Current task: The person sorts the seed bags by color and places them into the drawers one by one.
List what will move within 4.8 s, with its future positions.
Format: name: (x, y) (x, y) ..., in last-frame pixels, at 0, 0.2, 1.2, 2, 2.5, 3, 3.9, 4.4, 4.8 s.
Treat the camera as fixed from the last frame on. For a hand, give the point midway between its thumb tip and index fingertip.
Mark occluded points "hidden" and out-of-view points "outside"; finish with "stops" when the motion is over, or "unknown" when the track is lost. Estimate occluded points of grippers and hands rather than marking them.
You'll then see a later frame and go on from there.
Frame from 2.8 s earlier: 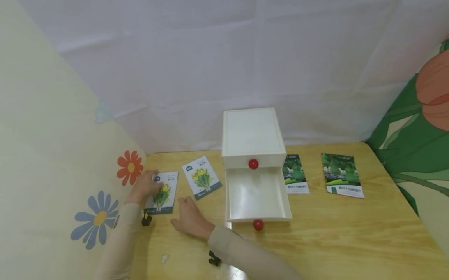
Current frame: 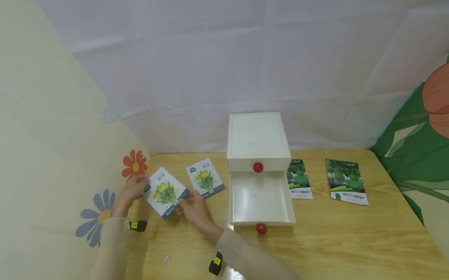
white seed packet with yellow flowers: (166, 192) (166, 192) (167, 189) (176, 192) (186, 194) (197, 195) (214, 196) (220, 197) (227, 198)
left hand: (148, 181) (148, 180) (149, 176) (157, 183) (165, 188) (172, 194) (189, 197) (195, 197) (201, 199)
right hand: (181, 201) (182, 200) (186, 195) (202, 196) (215, 196) (226, 194) (245, 194) (250, 194) (257, 197)

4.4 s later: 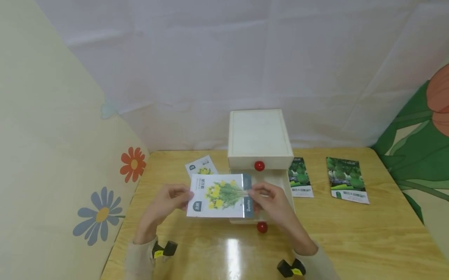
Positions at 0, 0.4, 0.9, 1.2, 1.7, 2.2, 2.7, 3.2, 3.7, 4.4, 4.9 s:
white seed packet with yellow flowers: (220, 196) (228, 196) (237, 196) (243, 195) (253, 194) (259, 194) (260, 191) (260, 188) (260, 184) (260, 180) (259, 179)
left hand: (195, 196) (202, 198) (210, 198) (216, 198) (226, 197) (232, 197) (234, 200) (236, 198) (235, 196) (235, 192) (235, 188)
right hand: (252, 193) (259, 197) (269, 195) (275, 193) (284, 197) (289, 200) (291, 195) (292, 192) (290, 190) (289, 188) (288, 184)

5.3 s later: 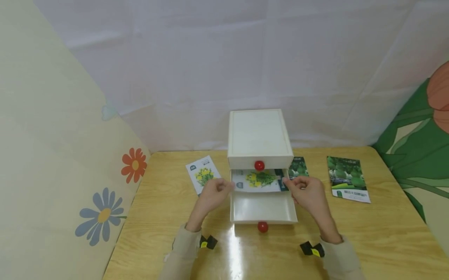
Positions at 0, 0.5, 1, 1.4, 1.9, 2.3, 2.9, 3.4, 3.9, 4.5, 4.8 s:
left hand: (236, 187) (232, 186) (221, 184) (213, 182) (205, 178) (199, 173) (198, 170) (196, 166) (194, 166) (192, 169) (191, 170)
right hand: (290, 184) (289, 185) (269, 193) (239, 204) (218, 210) (204, 212) (203, 205) (208, 195) (212, 189) stops

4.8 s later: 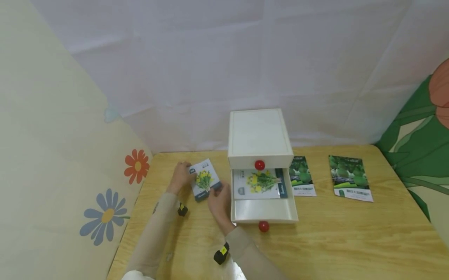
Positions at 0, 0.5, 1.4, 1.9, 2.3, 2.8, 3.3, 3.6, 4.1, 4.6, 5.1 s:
white seed packet with yellow flowers: (203, 180) (201, 179) (195, 181) (193, 179) (189, 179) (188, 179) (189, 183) (189, 185) (190, 190) (195, 193) (201, 194)
left hand: (193, 171) (190, 167) (185, 165) (180, 164) (176, 163) (172, 166) (171, 170) (171, 172) (170, 178) (175, 185) (181, 188)
right hand: (217, 188) (212, 188) (206, 188) (202, 189) (201, 188) (202, 187) (207, 190) (210, 192) (215, 195) (221, 196) (231, 196)

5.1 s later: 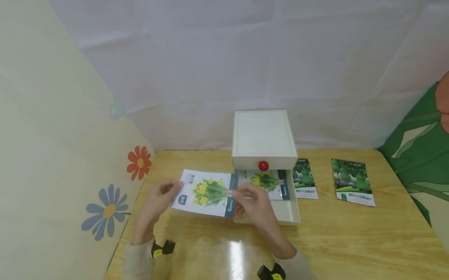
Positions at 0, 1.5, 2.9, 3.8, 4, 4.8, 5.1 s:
white seed packet with yellow flowers: (206, 193) (228, 198) (249, 199) (261, 197) (263, 197) stops
left hand: (183, 186) (202, 194) (223, 195) (234, 195) (237, 197) (240, 198) (240, 199)
right hand: (234, 196) (259, 199) (281, 200) (292, 195) (294, 194) stops

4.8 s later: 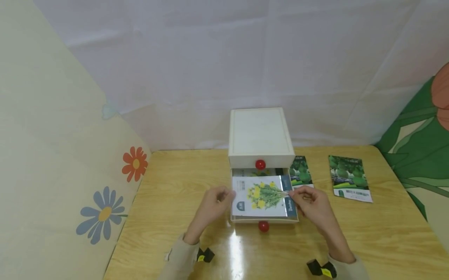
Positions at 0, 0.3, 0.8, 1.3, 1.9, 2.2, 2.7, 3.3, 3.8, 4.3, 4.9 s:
white drawer with red knob: (263, 219) (263, 219) (263, 219) (263, 219) (263, 219) (263, 219) (263, 219) (263, 197) (264, 194) (263, 193) (262, 190)
left hand: (237, 197) (237, 198) (235, 196) (230, 179) (230, 158) (233, 154) stops
right hand: (294, 195) (294, 194) (294, 196) (294, 198) (275, 219) (265, 230) (261, 234) (261, 233) (261, 228) (261, 223) (260, 215)

